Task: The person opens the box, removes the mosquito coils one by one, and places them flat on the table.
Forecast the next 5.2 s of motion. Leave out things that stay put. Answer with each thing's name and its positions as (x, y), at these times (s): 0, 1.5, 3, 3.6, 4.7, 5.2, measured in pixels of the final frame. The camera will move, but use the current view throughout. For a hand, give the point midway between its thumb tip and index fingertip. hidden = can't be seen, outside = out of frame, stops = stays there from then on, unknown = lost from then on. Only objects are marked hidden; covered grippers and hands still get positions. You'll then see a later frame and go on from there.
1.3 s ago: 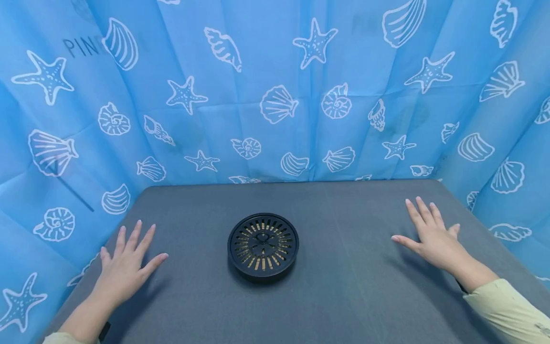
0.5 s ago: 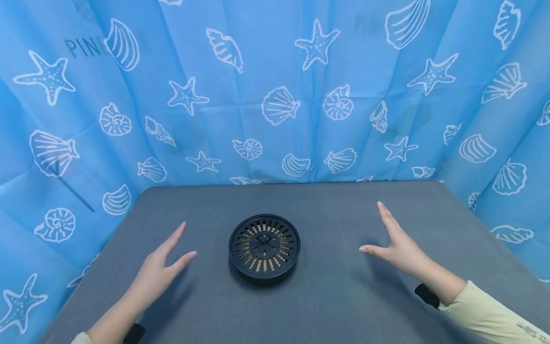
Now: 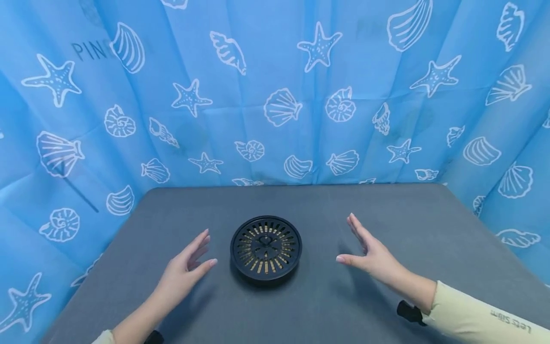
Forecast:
left hand: (218, 244) (254, 240) (269, 227) (270, 231) (273, 236) (272, 235)
right hand: (348, 235) (302, 250) unknown

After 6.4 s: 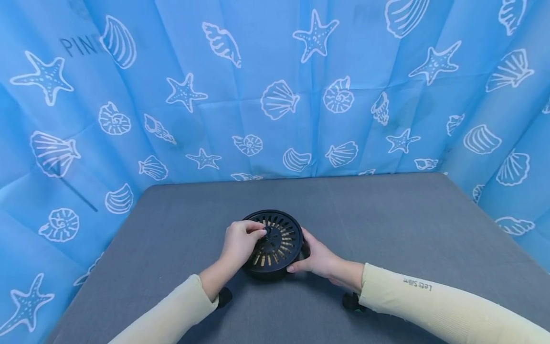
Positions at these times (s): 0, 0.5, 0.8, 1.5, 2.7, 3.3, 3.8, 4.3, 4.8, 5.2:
black slotted round lid: (268, 241) (258, 236) (245, 231) (209, 231) (192, 247) (182, 241) stops
left hand: (271, 229) (257, 222) (242, 218) (206, 220) (191, 235) (179, 233) (186, 218) (227, 228) (240, 233) (242, 234)

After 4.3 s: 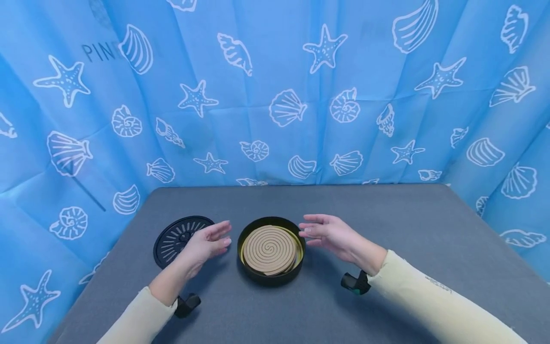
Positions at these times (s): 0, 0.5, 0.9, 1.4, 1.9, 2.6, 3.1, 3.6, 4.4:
tan spiral mosquito coil: (269, 249) (269, 249) (269, 249) (269, 247) (268, 246) (268, 249) (273, 247) (295, 221) (322, 203)
left hand: (234, 231) (245, 237) stops
right hand: (309, 224) (300, 225) (299, 226) (297, 223) (290, 224) (279, 231) (287, 231) (313, 208) (341, 195)

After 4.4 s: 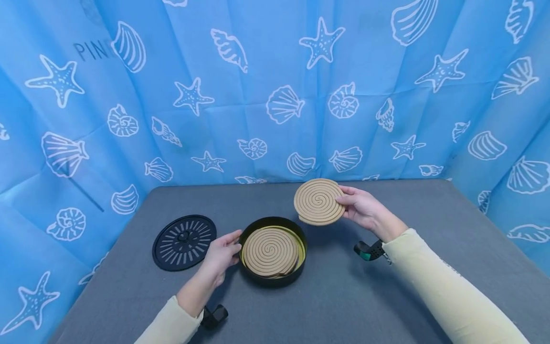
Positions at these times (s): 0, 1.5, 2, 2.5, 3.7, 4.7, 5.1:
right hand: (340, 192) (353, 205) (358, 206) (363, 203) (308, 215) (297, 222) (296, 222)

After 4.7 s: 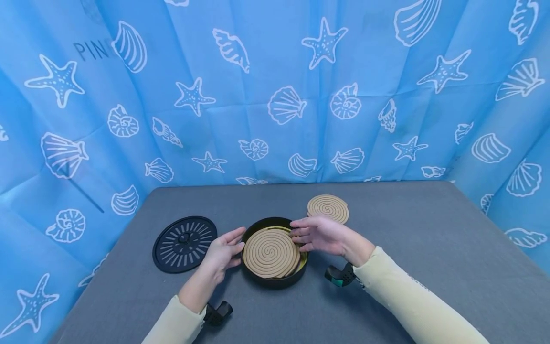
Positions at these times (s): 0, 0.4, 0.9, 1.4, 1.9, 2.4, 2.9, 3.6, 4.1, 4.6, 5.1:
tan spiral mosquito coil: (271, 252) (271, 252) (270, 251) (268, 251) (271, 251) (288, 233) (303, 219) (329, 201) (350, 193) (366, 192) (377, 194)
right hand: (299, 224) (298, 224) (298, 220) (286, 229) (288, 232) (308, 215) (326, 203) (352, 188) (374, 182) (393, 184) (406, 189)

